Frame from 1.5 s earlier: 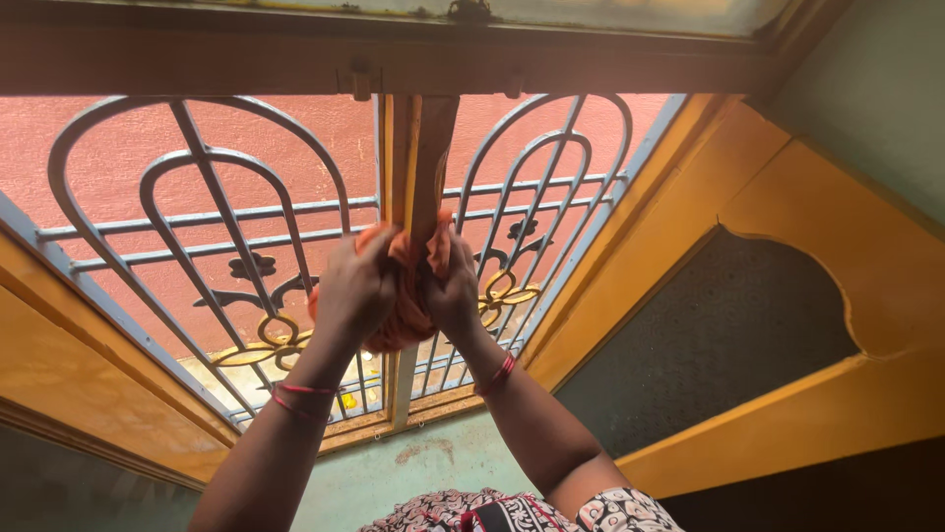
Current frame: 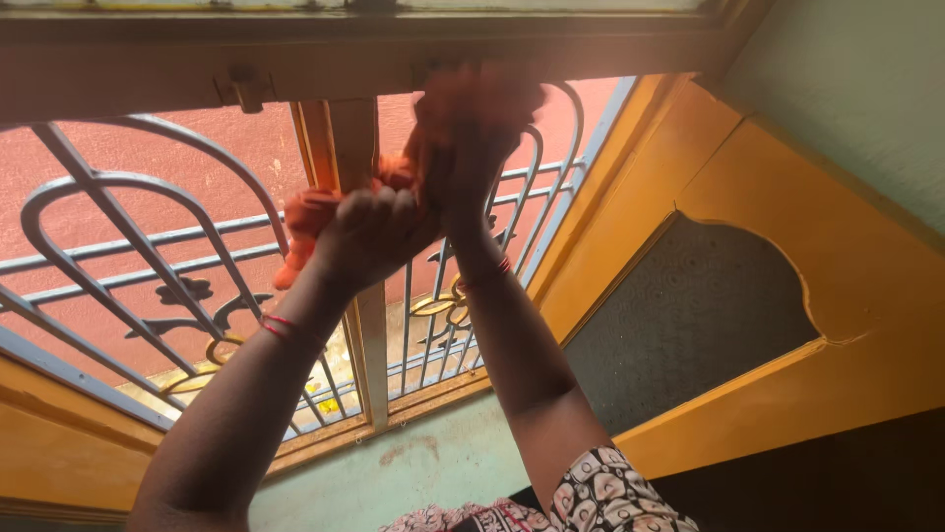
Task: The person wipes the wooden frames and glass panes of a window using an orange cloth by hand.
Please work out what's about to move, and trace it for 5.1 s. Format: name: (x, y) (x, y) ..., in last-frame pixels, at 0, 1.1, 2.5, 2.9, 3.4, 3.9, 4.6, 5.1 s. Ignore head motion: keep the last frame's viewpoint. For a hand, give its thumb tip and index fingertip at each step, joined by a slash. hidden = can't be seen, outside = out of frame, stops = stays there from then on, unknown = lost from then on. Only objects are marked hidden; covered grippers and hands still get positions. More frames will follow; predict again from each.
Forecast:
orange cloth: (406, 166) (447, 159) (467, 177) (485, 181) (502, 180) (513, 173) (527, 168) (532, 162)
left hand: (435, 216)/(430, 194) (452, 212)/(455, 194) (474, 149)/(422, 106) (489, 167)/(426, 109) (489, 167)/(430, 110) (494, 161)/(438, 109) (497, 152)/(442, 106) (497, 152)/(444, 106)
right hand: (409, 124)/(416, 102) (463, 164)/(457, 153) (490, 119)/(493, 71) (540, 109)/(543, 70) (552, 129)/(595, 98) (611, 102)/(659, 66) (633, 83)/(701, 65) (627, 88)/(715, 52)

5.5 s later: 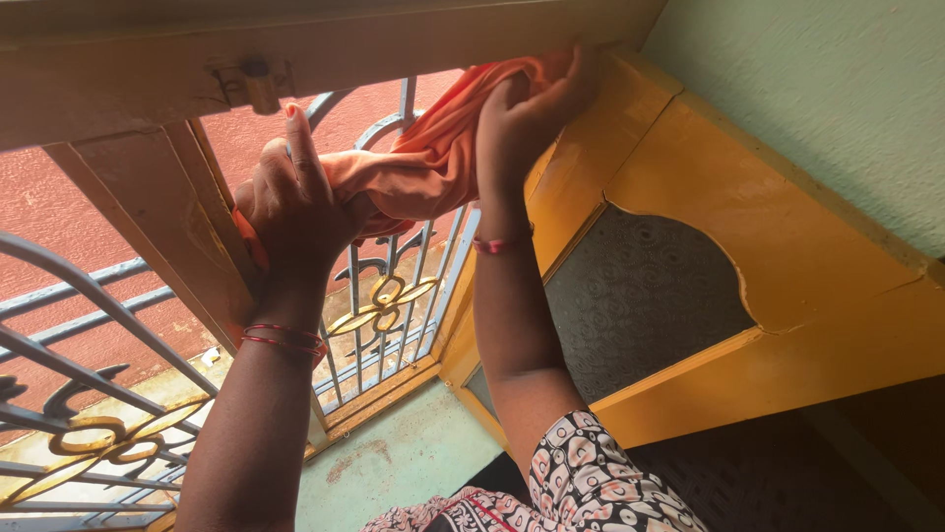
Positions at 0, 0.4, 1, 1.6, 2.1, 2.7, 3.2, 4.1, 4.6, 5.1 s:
orange cloth: (413, 170) (398, 193) (390, 182) (369, 198) (364, 223) (358, 215) (374, 278) (294, 342) (318, 384) (96, 337)
left hand: (376, 168)/(288, 114) (351, 181)/(288, 110) (371, 180)/(286, 120) (367, 182)/(277, 122) (372, 194)/(284, 135) (349, 211)/(262, 157) (357, 265)/(347, 232) (298, 339)/(256, 317) (313, 369)/(296, 340) (47, 411)/(89, 360)
right hand: (527, 81)/(584, 48) (453, 166)/(502, 140) (414, 161)/(431, 110) (410, 182)/(435, 150) (370, 209)/(396, 177) (396, 187)/(400, 152) (379, 283)/(391, 250) (323, 279)/(322, 248) (339, 355)/(330, 339) (47, 259)/(35, 218)

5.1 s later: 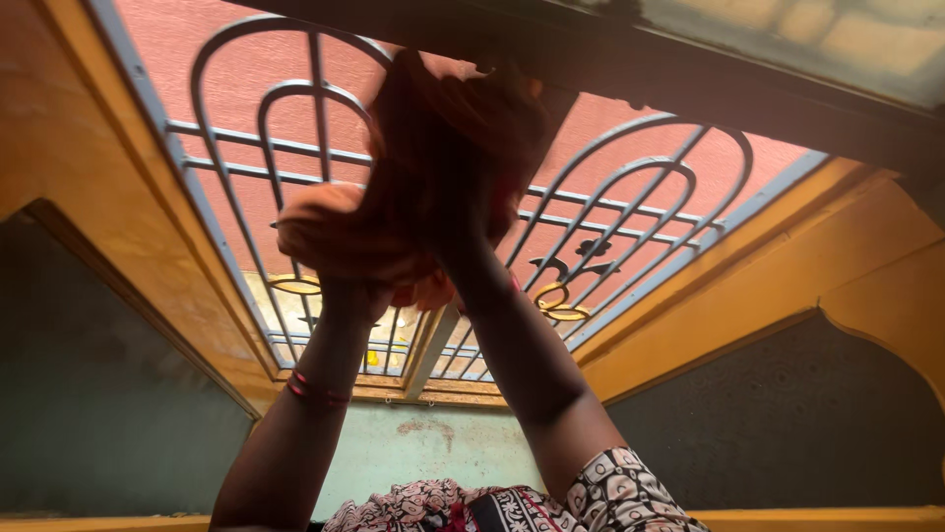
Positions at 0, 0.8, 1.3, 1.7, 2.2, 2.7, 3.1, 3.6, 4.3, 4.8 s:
orange cloth: (406, 192) (345, 265) (276, 284) (312, 338) (348, 309) (368, 333) (315, 152) (307, 146) (350, 186) (338, 114)
left hand: (348, 223)/(381, 206) (287, 282)/(315, 268) (267, 298)/(279, 297) (275, 317)/(288, 305) (271, 351)/(321, 319) (375, 375)/(376, 324) (338, 185)/(265, 136) (328, 173)/(283, 139) (346, 201)/(316, 164) (330, 134)/(277, 48)
right hand: (425, 128)/(441, 100) (376, 244)/(360, 216) (282, 289)/(260, 260) (318, 330)/(305, 331) (372, 324)/(354, 293) (396, 311)/(383, 285) (373, 155)/(373, 133) (354, 152)/(360, 113) (370, 213)/(382, 190) (380, 113)/(401, 68)

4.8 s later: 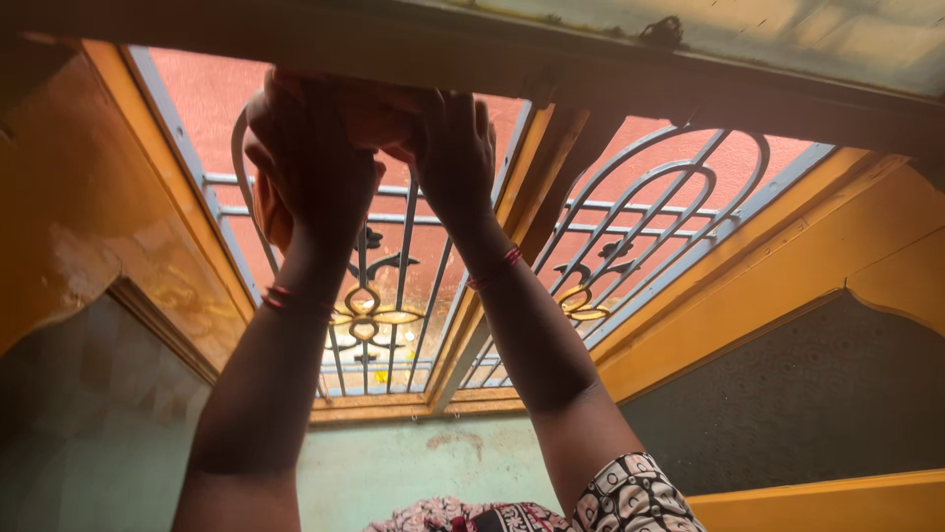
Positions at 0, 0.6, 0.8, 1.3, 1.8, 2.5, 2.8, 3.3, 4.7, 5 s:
orange cloth: (362, 121) (401, 174) (409, 195) (542, 170) (536, 205) (488, 299) (584, 127) (565, 126) (162, 128) (65, 219)
left hand: (351, 141)/(305, 59) (396, 196)/(396, 169) (390, 215)/(399, 183) (527, 183)/(531, 146) (528, 230)/(530, 183) (484, 309)/(487, 266) (547, 156)/(540, 106) (667, 123)/(663, 77) (128, 104)/(140, 97) (19, 158)/(10, 131)
right hand: (401, 119)/(423, 74) (454, 184)/(483, 159) (452, 211)/(469, 186) (567, 195)/(594, 193) (538, 222)/(558, 197) (504, 286)/(505, 277) (581, 161)/(634, 136) (711, 91)/(746, 88) (118, 58)/(128, 29) outside

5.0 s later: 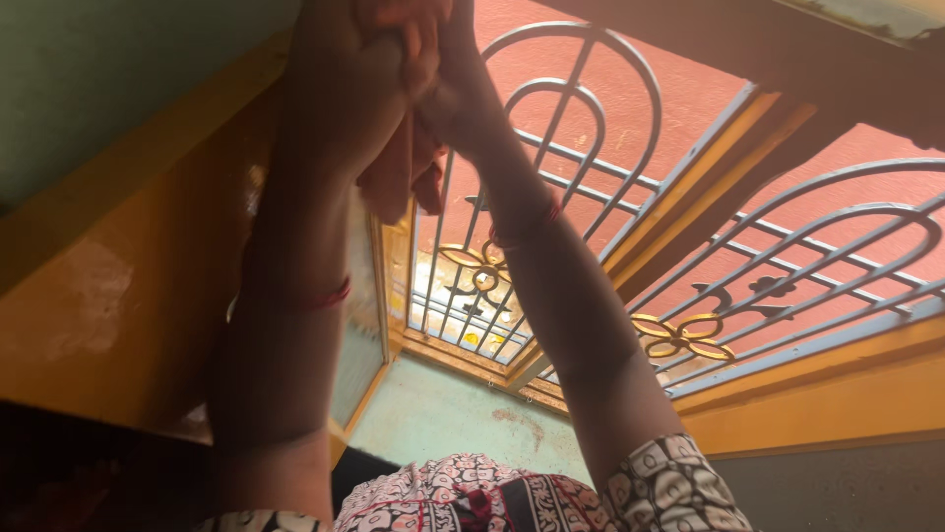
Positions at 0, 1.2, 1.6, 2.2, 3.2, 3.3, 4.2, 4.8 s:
orange cloth: (411, 103) (369, 179) (394, 284) (414, 300) (493, 286) (500, 285) (538, 305) (519, 310)
left hand: (415, 44)/(415, 22) (276, 75)/(227, 47) (323, 136)/(303, 98) (415, 213)/(409, 194) (544, 229)/(515, 159) (537, 233)/(512, 160) (502, 197)/(516, 168) (496, 202)/(517, 172)
right hand: (393, 51)/outside (361, 216)/(368, 179) (392, 287)/(401, 252) (396, 313)/(417, 285) (471, 295)/(466, 283) (488, 299)/(488, 291) (540, 302)/(549, 292) (524, 316)/(543, 300)

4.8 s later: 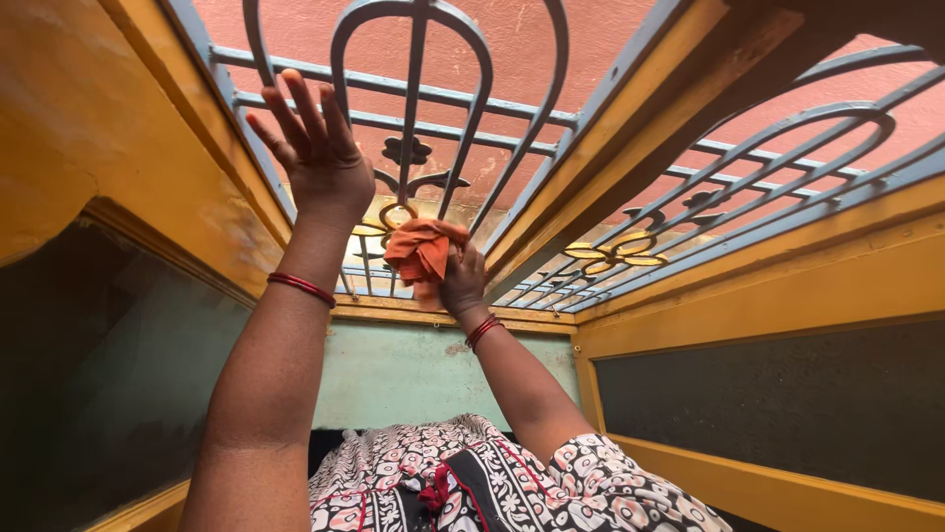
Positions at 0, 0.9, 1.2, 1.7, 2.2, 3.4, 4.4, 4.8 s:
orange cloth: (422, 254) (388, 209) (391, 236) (405, 76) (408, 244) (445, 258) (435, 246) (576, 242)
left hand: (328, 142)/(322, 101) (313, 131)/(289, 95) (314, 133)/(289, 89) (316, 130)/(280, 82) (317, 131)/(297, 87) (421, 73)/(406, 14) (430, 73)/(434, 50) (432, 67)/(438, 44)
right hand: (430, 258)/(445, 234) (382, 226)/(383, 199) (391, 253)/(396, 222) (378, 96)/(436, 49) (404, 260)/(399, 243) (445, 267)/(459, 226) (434, 276)/(433, 254) (597, 230)/(644, 210)

